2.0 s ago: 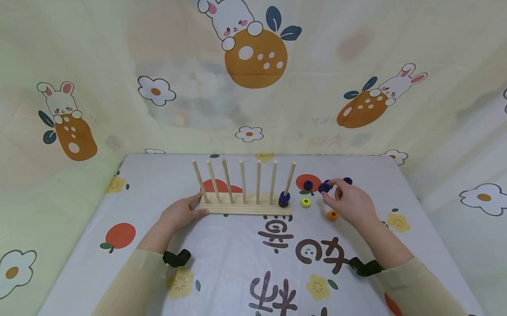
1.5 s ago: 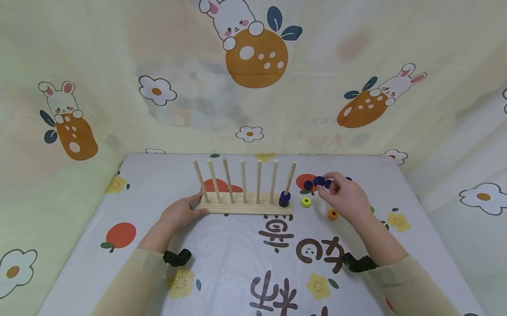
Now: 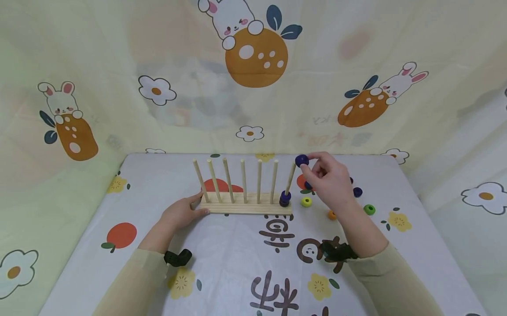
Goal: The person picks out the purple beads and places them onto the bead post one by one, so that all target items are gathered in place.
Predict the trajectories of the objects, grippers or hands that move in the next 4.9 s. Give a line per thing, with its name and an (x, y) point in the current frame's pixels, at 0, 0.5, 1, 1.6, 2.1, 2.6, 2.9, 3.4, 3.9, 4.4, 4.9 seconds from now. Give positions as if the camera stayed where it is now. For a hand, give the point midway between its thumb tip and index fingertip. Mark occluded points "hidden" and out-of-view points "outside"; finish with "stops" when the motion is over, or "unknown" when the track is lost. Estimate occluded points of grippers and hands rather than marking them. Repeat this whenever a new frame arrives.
purple bead: (302, 161) (297, 160) (294, 164) (295, 164) (293, 167) (286, 192) stops
right hand: (310, 162) (306, 162) (303, 164) (302, 165) (302, 165) (303, 167) (306, 171) (321, 177) (340, 184) (359, 190) (364, 192)

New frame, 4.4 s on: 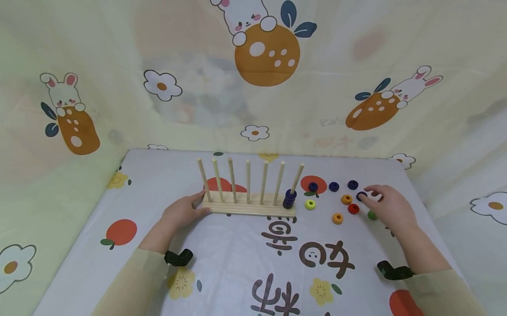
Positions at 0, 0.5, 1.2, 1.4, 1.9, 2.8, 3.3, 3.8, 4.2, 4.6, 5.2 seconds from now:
purple bead: (361, 196) (361, 196) (362, 196) (362, 195) (363, 193) (356, 182) (343, 178) (330, 171) (320, 162) (313, 160) (303, 163)
right hand: (365, 194) (370, 196) (367, 197) (367, 196) (368, 194) (358, 185) (348, 178) (336, 171) (327, 163) (320, 160) (309, 163)

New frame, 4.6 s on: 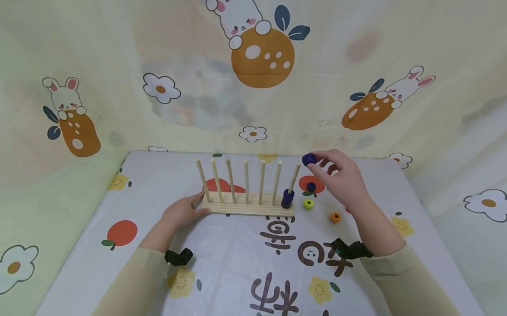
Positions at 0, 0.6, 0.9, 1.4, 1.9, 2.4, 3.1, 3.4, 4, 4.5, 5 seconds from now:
purple bead: (309, 160) (300, 162) (298, 163) (298, 165) (290, 189) stops
right hand: (316, 160) (306, 162) (304, 163) (304, 165) (305, 165) (309, 166) (332, 171) (342, 175) (359, 181) (358, 184) (356, 185)

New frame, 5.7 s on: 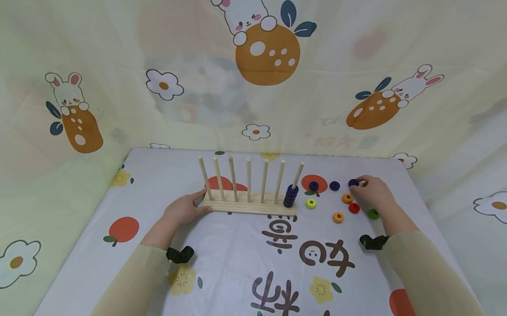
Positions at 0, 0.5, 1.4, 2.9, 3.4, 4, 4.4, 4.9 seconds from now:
purple bead: (353, 183) (353, 179) (341, 177) (315, 161) (306, 161) (301, 162) stops
right hand: (359, 184) (359, 180) (346, 178) (321, 163) (314, 163) (308, 164) stops

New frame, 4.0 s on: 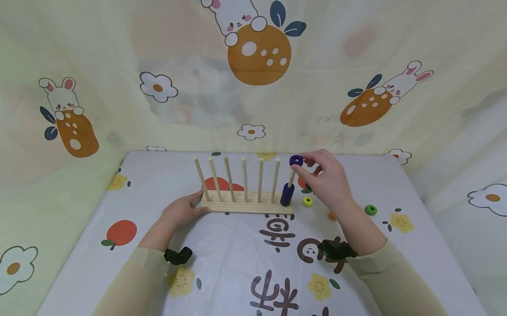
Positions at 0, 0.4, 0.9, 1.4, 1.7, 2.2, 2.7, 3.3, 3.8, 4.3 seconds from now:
purple bead: (296, 161) (295, 162) (296, 162) (290, 183) stops
right hand: (302, 162) (301, 163) (302, 163) (304, 161) (307, 162) (322, 163) (331, 169) (337, 178) (336, 182) (335, 183)

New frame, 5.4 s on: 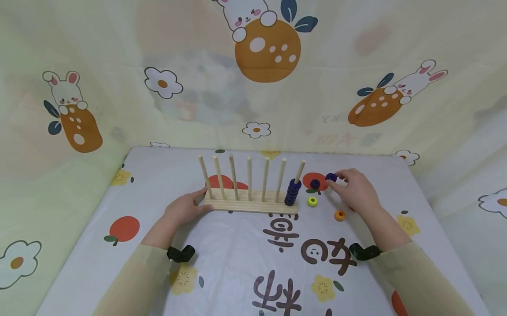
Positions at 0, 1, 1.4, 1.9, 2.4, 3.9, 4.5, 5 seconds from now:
purple bead: (331, 178) (324, 168) (322, 164) (317, 160) (306, 159) (297, 178) stops
right hand: (337, 180) (330, 170) (328, 166) (323, 163) (313, 162) (310, 166) (317, 166) (323, 169)

